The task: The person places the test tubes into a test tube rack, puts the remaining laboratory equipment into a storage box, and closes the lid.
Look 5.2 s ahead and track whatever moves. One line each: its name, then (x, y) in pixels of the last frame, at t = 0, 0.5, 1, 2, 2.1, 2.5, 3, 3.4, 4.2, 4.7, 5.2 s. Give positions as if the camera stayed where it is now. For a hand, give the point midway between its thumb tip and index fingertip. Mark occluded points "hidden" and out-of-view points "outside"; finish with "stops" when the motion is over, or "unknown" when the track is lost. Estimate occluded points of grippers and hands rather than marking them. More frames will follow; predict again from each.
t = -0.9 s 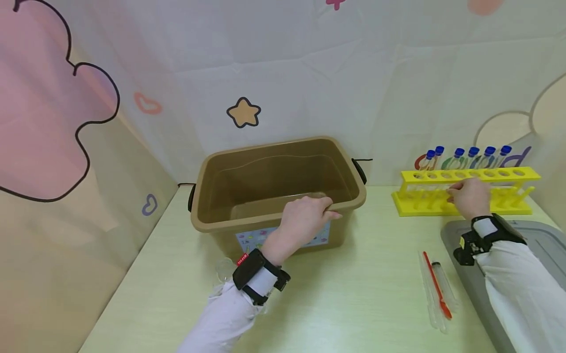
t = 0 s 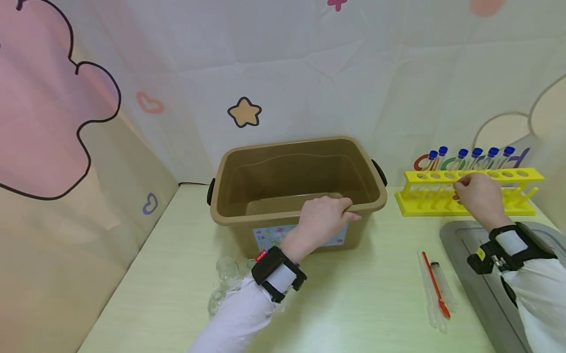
brown plastic storage box: (299, 194) (314, 195) (323, 196) (338, 205) (339, 205) (342, 210) (342, 213) stops
left hand: (350, 216) (365, 217) (375, 218) (393, 232) (394, 233) (397, 241) (396, 242) (369, 271) (263, 280) (260, 283) (260, 284)

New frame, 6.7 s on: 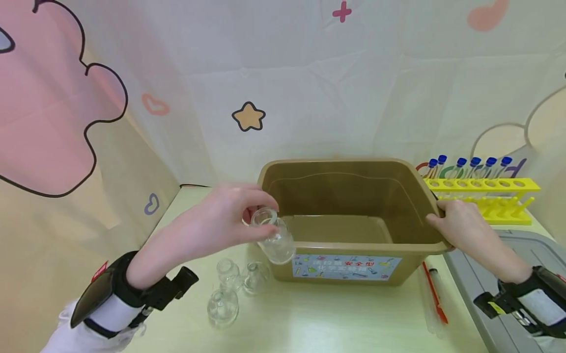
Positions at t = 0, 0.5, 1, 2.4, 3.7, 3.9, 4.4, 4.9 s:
small clear glass bottle: (274, 237) (288, 196) (301, 196) (301, 212) (297, 217) stops
left hand: (281, 224) (292, 186) (310, 182) (308, 196) (304, 204) (305, 205) (305, 204) (305, 194)

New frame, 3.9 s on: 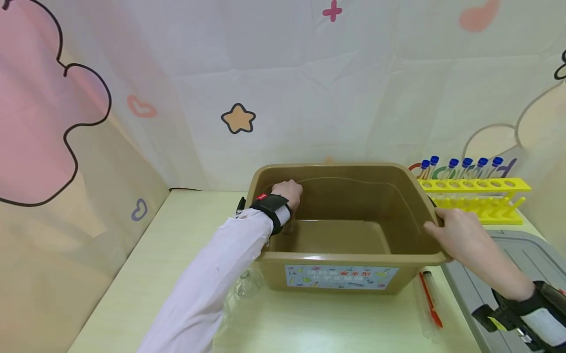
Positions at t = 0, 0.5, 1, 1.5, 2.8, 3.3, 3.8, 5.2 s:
left hand: (297, 208) (297, 207) (297, 197) (300, 180) (233, 192) (226, 227) (230, 259) (226, 268)

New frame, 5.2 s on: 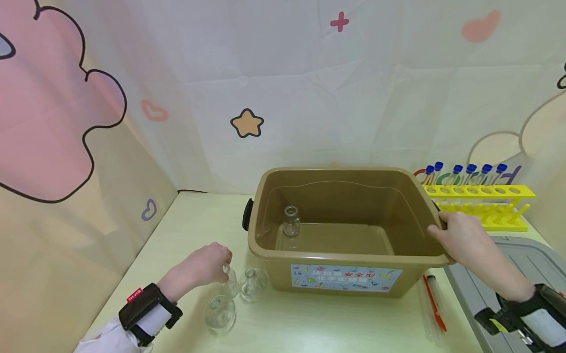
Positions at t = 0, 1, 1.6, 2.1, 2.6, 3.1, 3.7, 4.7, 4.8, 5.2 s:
small clear glass bottle: (227, 281) (208, 243) (217, 207) (236, 189) (268, 187) (293, 195) (313, 201) (315, 211) (315, 212) (312, 218)
left hand: (233, 267) (212, 230) (222, 195) (238, 177) (274, 175) (299, 180) (319, 190) (322, 200) (322, 202) (318, 205)

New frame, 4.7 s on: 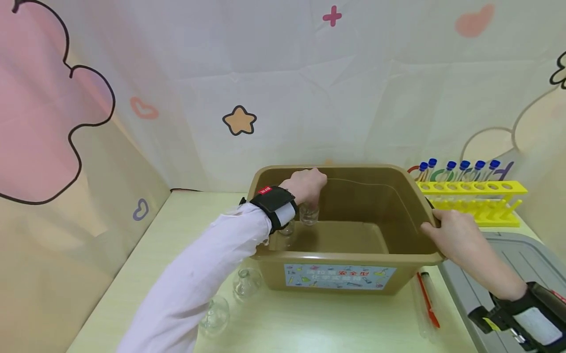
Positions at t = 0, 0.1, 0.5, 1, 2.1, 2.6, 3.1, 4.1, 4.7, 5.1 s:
small clear glass bottle: (309, 210) (309, 211) (306, 217) (304, 221) stops
left hand: (316, 198) (316, 200) (312, 203) (310, 207) (308, 208) (309, 208) (310, 207) (309, 183) (275, 180) (252, 190)

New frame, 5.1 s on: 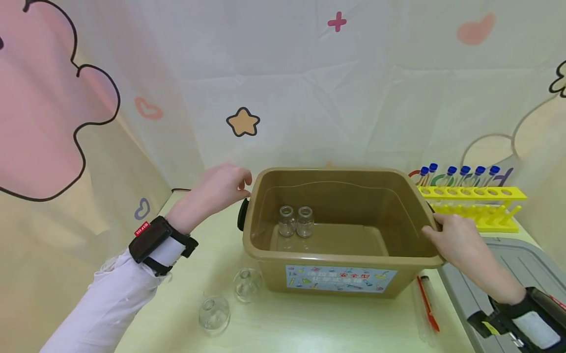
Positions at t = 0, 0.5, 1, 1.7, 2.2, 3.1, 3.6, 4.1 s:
round clear glass flask: (214, 314) (214, 314) (214, 314) (214, 314) (215, 313) (214, 313) (203, 295) (193, 272)
left hand: (255, 191) (234, 221) (230, 253) (226, 292) (224, 298) (218, 298) (207, 283) (201, 261)

